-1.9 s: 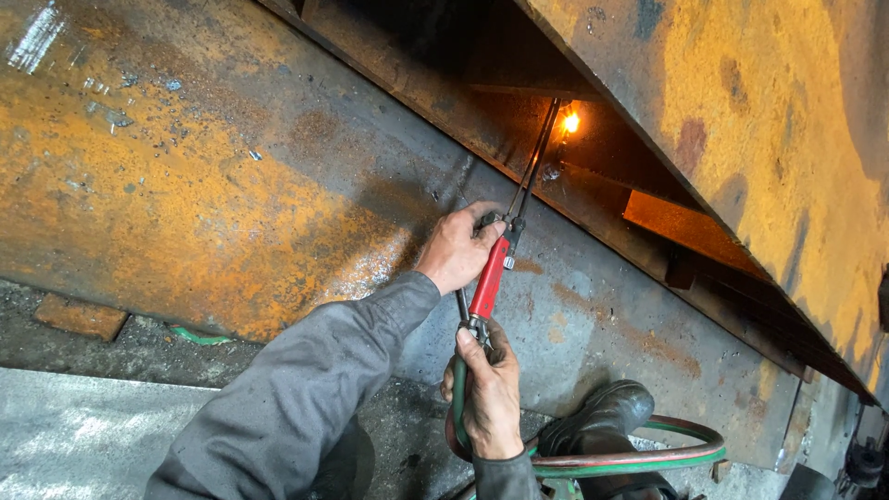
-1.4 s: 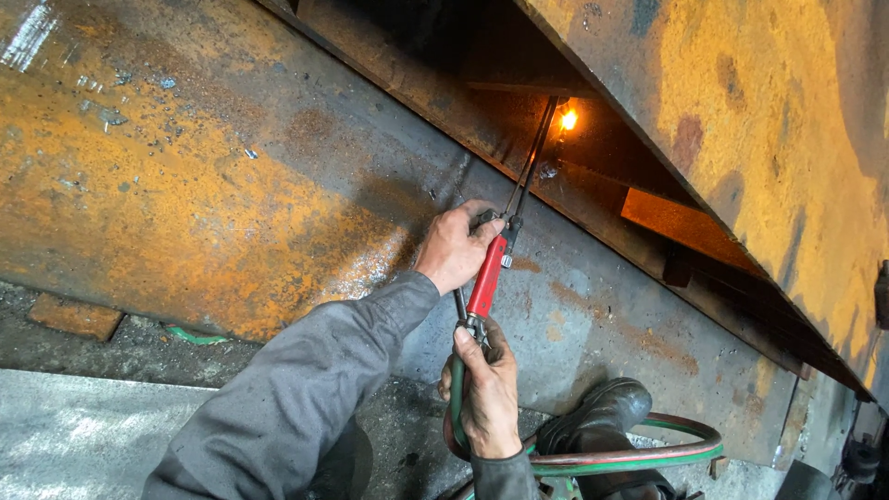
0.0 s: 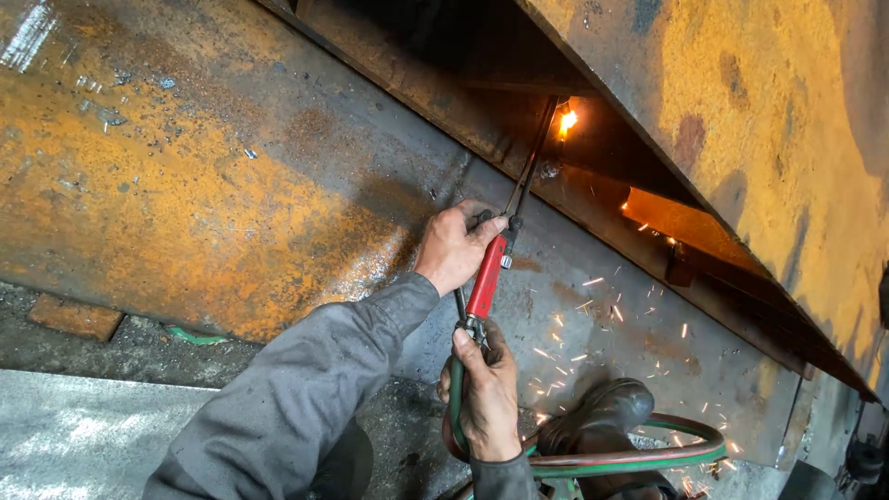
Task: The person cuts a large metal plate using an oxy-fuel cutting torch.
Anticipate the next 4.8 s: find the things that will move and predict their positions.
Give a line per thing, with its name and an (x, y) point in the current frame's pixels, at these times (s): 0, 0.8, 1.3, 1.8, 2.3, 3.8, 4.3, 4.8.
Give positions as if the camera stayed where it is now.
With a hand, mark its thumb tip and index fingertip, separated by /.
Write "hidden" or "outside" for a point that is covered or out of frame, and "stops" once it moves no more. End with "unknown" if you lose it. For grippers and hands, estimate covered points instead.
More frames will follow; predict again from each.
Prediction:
left hand: (502, 221)/(493, 217) (500, 223)/(488, 216) (498, 225)/(486, 216) (497, 225)/(482, 216) (496, 228)/(481, 218) (492, 233)/(482, 227) stops
right hand: (461, 333)/(464, 320) (457, 336)/(461, 322) (456, 336)/(460, 323) (455, 339)/(462, 321) (454, 340)/(462, 321) (451, 347)/(462, 325) stops

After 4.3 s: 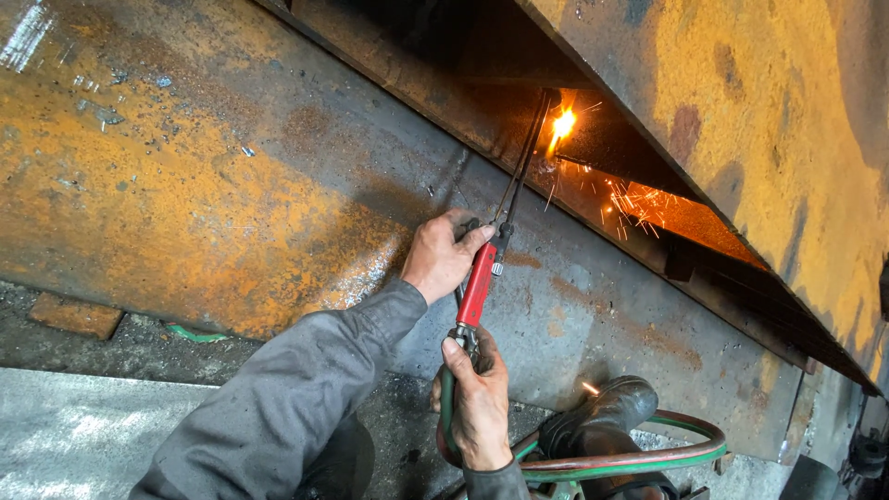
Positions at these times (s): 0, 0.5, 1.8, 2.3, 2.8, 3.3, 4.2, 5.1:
right hand: (448, 343)/(457, 323) (447, 345)/(454, 330) (444, 349)/(455, 327) (441, 351)/(454, 329) (440, 352)/(452, 329) stops

